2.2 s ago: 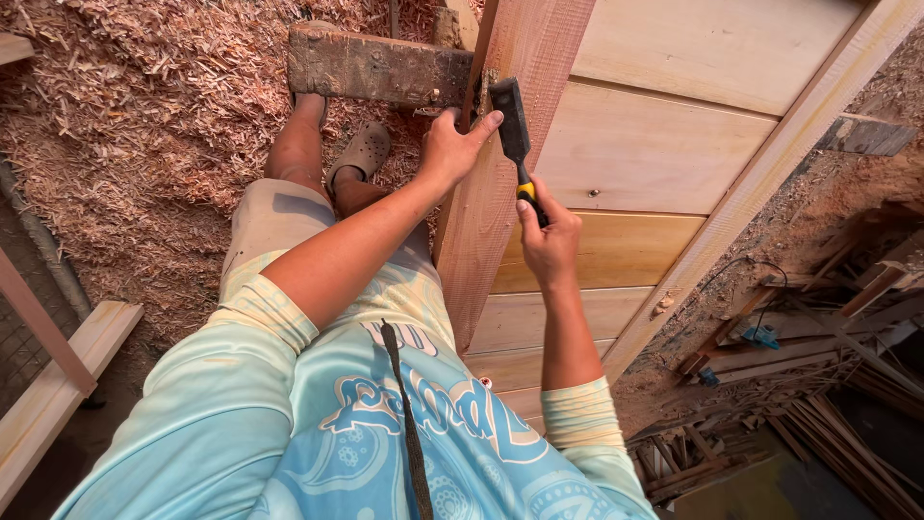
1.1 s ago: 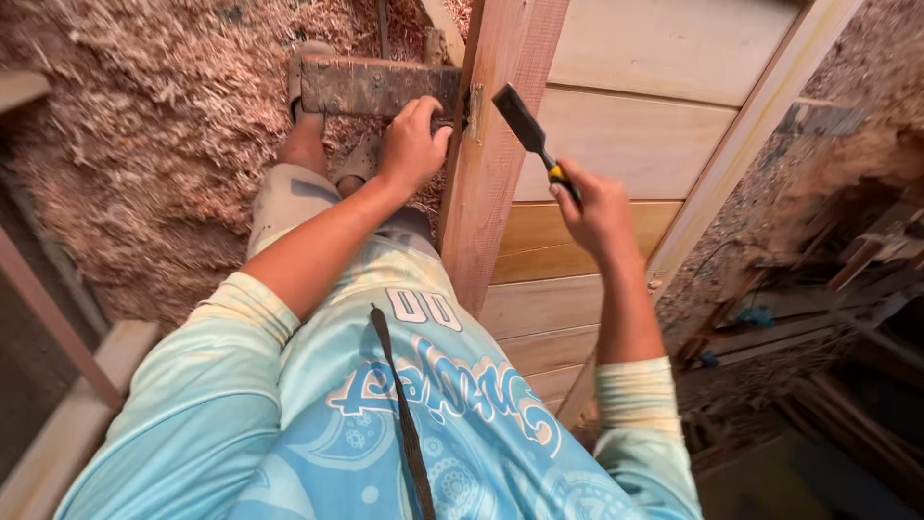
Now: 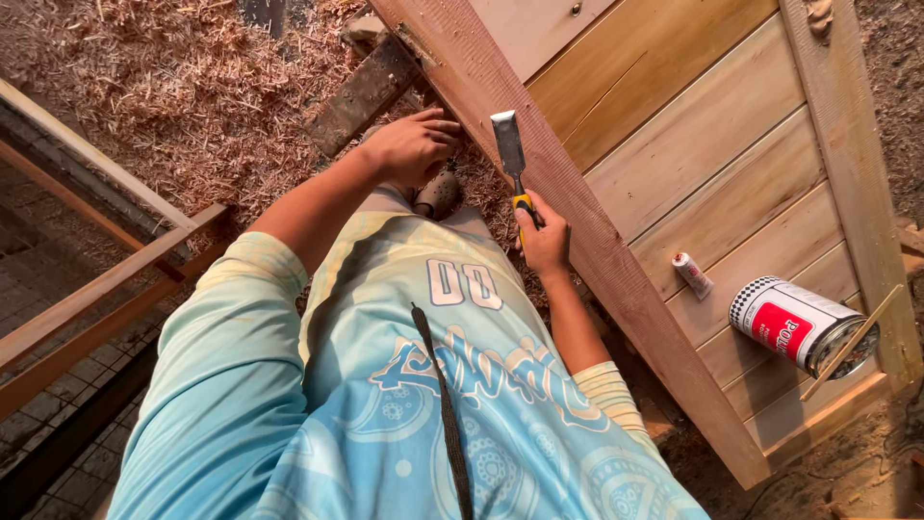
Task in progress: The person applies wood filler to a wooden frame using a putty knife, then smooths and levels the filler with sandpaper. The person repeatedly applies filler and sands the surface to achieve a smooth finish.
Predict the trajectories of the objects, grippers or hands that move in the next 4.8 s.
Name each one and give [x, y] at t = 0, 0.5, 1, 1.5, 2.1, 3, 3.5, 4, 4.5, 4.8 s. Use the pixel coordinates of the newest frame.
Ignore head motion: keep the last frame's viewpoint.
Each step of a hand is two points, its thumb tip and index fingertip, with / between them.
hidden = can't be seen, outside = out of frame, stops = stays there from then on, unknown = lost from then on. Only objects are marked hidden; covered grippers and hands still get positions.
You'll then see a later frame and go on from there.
chisel with yellow and black handle: [517, 179] [479, 165] [433, 135] [436, 133] [441, 133] [428, 134] [426, 137] [426, 132] [428, 120] [434, 134]
left hand: [440, 156]/[445, 153] [393, 113]/[388, 112] [435, 97]/[435, 115] [437, 101]/[441, 114] [436, 102]/[438, 113] [429, 105]/[434, 113] [427, 101]/[433, 108] [426, 100]/[430, 108] [420, 93]/[419, 99] [427, 98]/[428, 107]
right hand: [518, 208]/[523, 186] [481, 197]/[490, 173] [420, 158]/[435, 131] [428, 162]/[440, 136] [435, 164]/[446, 135] [414, 163]/[430, 139] [413, 159]/[430, 134] [413, 159]/[431, 135] [424, 151]/[438, 128] [430, 159]/[445, 135]

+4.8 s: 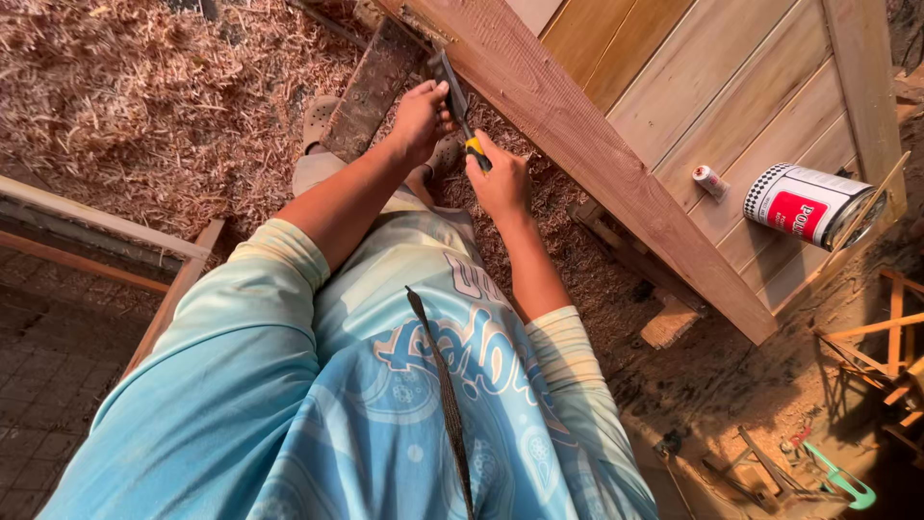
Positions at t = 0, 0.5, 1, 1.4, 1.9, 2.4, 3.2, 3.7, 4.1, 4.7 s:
chisel with yellow and black handle: [465, 124] [440, 123] [441, 109] [446, 108] [448, 105] [423, 113] [433, 112] [492, 131] [517, 178] [510, 159]
left hand: [445, 84]/[448, 94] [419, 80]/[419, 95] [445, 69]/[438, 86] [443, 64]/[434, 74] [440, 60]/[444, 77] [422, 65]/[410, 67] [432, 65]/[419, 68] [422, 100]/[444, 57] outside [413, 64]/[425, 13]
right hand: [473, 156]/[481, 127] [442, 160]/[456, 126] [450, 151]/[460, 123] [457, 143]/[462, 113] [454, 143]/[462, 114] [424, 149]/[428, 129] [425, 144]/[439, 120] [477, 160]/[481, 141] [498, 194]/[494, 187] [489, 173]/[501, 159]

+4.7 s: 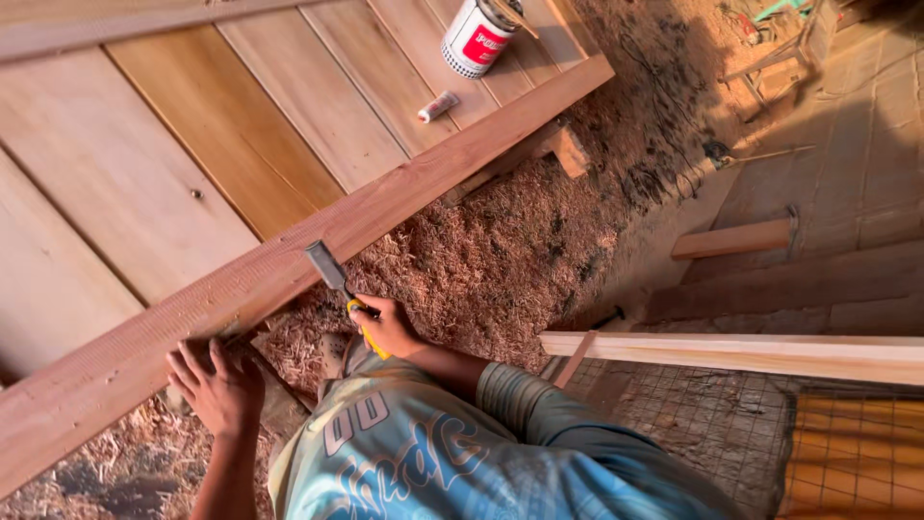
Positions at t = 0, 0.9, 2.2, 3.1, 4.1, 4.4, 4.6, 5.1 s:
chisel with yellow and black handle: [348, 295] [311, 286] [328, 254] [357, 178] [354, 184] [354, 184] [354, 184] hidden
left hand: [248, 355]/[212, 336] [244, 342]/[217, 337] [270, 285]/[226, 267] [291, 250]/[253, 227] [513, 178]/[510, 148] [556, 165]/[557, 141] [562, 155]/[560, 136] [609, 135]/[606, 135]
right hand: [353, 317]/[347, 300] [325, 307]/[319, 289] [347, 281]/[341, 265] [368, 205]/[369, 201] [546, 224]/[541, 237] [588, 219]/[582, 226] [600, 203]/[596, 209] [668, 159]/[660, 163]

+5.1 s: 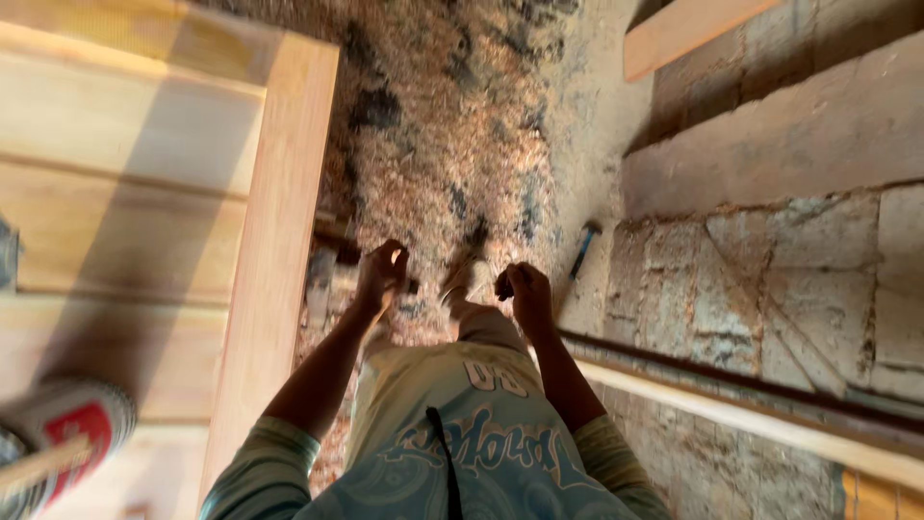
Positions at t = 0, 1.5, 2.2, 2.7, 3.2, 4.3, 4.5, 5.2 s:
left hand: [404, 255]/[402, 250] outside outside outside outside outside outside outside
right hand: [511, 267]/[503, 283] outside outside outside outside outside outside outside

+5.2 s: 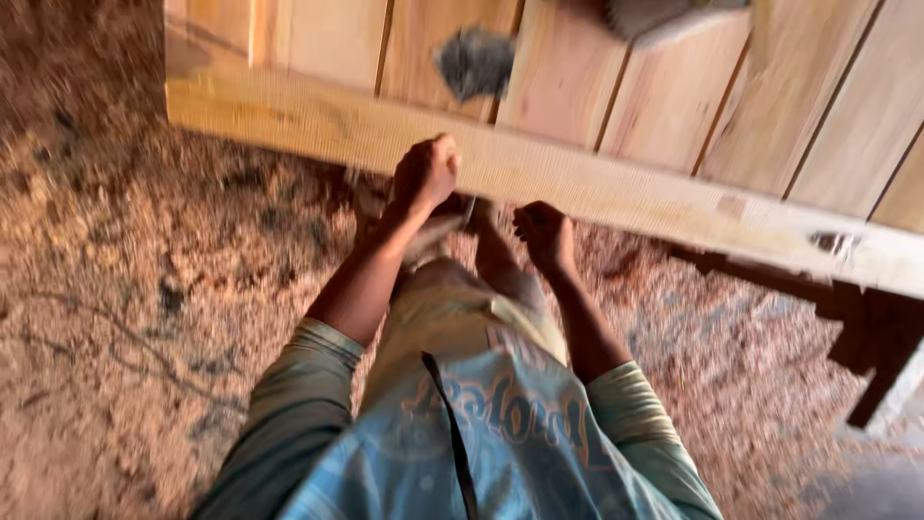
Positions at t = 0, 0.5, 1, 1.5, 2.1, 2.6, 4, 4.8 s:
gray metal putty scraper: [474, 64] [474, 80] [527, 171] [498, 242] [677, 279] [810, 323] [811, 368] [818, 346]
dark metal putty scraper: hidden hidden [545, 148] [604, 236] [772, 336] outside outside outside
left hand: [452, 158]/[448, 151] [483, 95]/[440, 35] [522, 185]/[514, 171] [509, 292]/[493, 281] [695, 344]/[695, 325] [887, 390]/[892, 371] [923, 433]/[914, 427] [907, 415]/[903, 400]
right hand: [519, 208]/[518, 212] [562, 137]/[562, 150] [550, 161]/[548, 150] [614, 250]/[613, 225] [768, 344]/[793, 325] outside outside outside

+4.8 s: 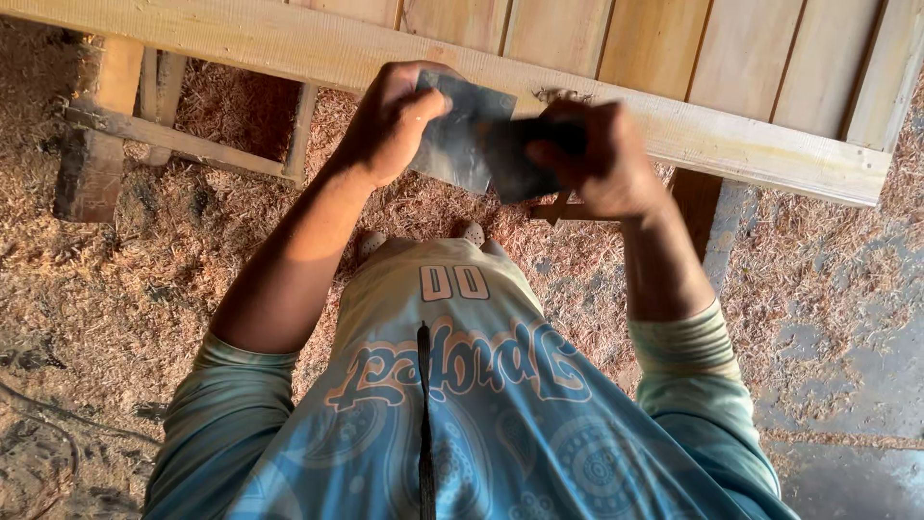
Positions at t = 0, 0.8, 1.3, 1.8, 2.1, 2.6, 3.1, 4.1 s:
gray metal putty scraper: [462, 130] [451, 111] [464, 94] [440, 142] [447, 185] [332, 114] [367, 135] [405, 96]
dark metal putty scraper: [528, 157] [515, 161] [494, 163] [581, 153] [555, 149] [531, 108] [435, 94] [498, 121]
left hand: [448, 111]/[459, 108] [417, 109]/[436, 94] [415, 111]/[429, 78] [422, 118]/[430, 106] [448, 154]/[477, 136] [331, 79]/[345, 93] [398, 125]/[397, 174] [403, 84]/[412, 100]
right hand: [541, 151]/[548, 150] [515, 161]/[525, 156] [495, 162]/[496, 158] [580, 147]/[585, 135] [550, 145]/[542, 125] [546, 98]/[553, 83] [437, 84]/[448, 82] [515, 116]/[522, 95]

